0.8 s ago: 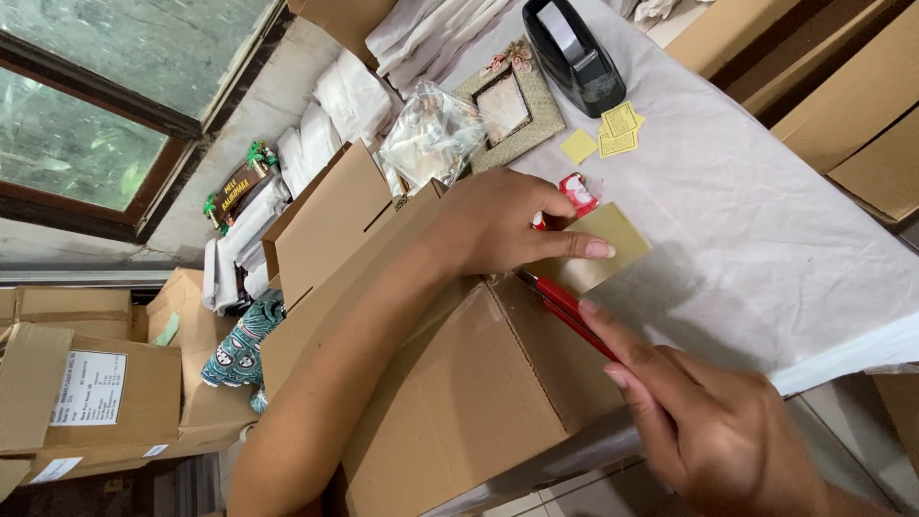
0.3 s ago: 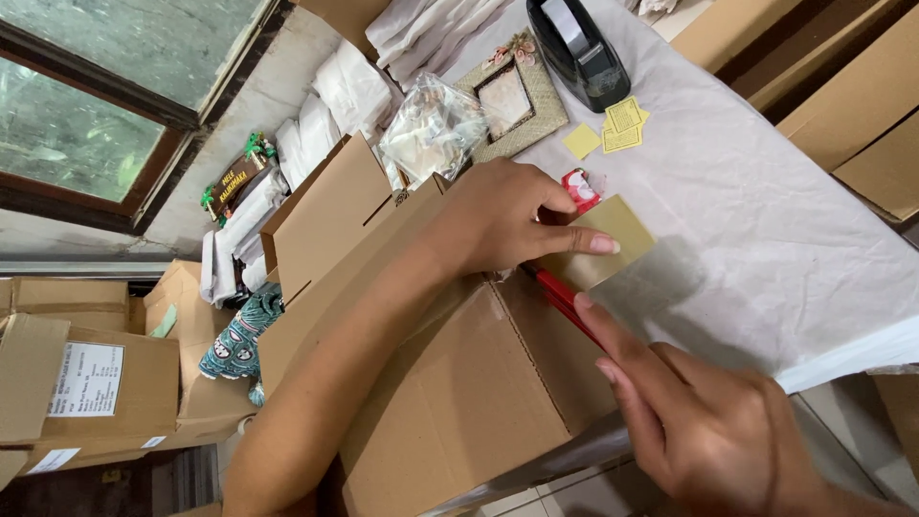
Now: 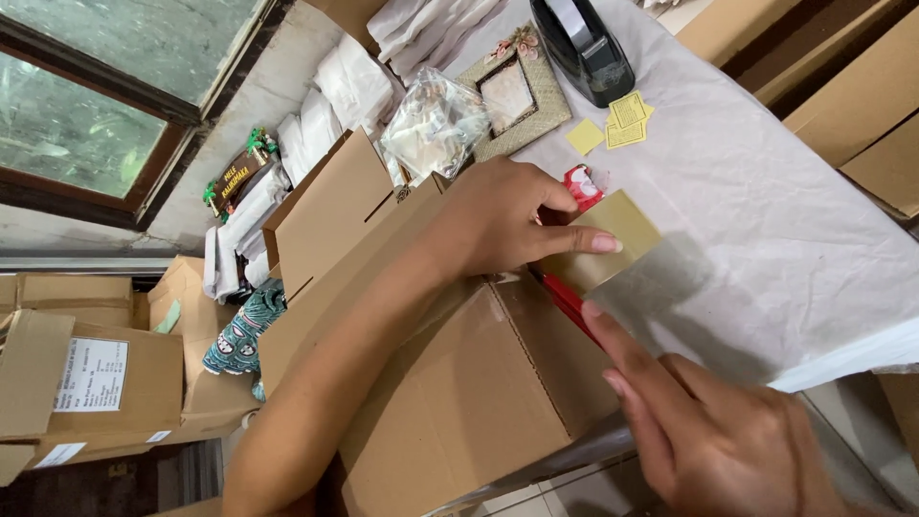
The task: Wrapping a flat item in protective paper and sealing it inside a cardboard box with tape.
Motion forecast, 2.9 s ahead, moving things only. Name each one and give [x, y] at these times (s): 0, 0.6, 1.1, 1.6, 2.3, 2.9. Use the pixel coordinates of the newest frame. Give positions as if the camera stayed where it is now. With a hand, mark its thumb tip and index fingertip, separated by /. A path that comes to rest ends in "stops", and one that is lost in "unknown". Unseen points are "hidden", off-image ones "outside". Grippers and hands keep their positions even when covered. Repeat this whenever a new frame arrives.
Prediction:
roll of clear packing tape: [602, 236] [608, 238] [613, 235] [625, 229] [636, 202] [636, 190]
red utility knife: [579, 309] [587, 311] [590, 313] [612, 317] [642, 340] [654, 288]
left hand: [614, 244]/[521, 223] [619, 247]/[524, 227] [618, 248]/[528, 239] [622, 246]/[534, 232] [624, 241]/[557, 243] [623, 217]/[570, 231]
right hand: [625, 370]/[594, 313] [629, 361]/[604, 311] [633, 371]/[605, 315] [666, 374]/[637, 311] [714, 386]/[669, 318] [656, 325]/[644, 284]

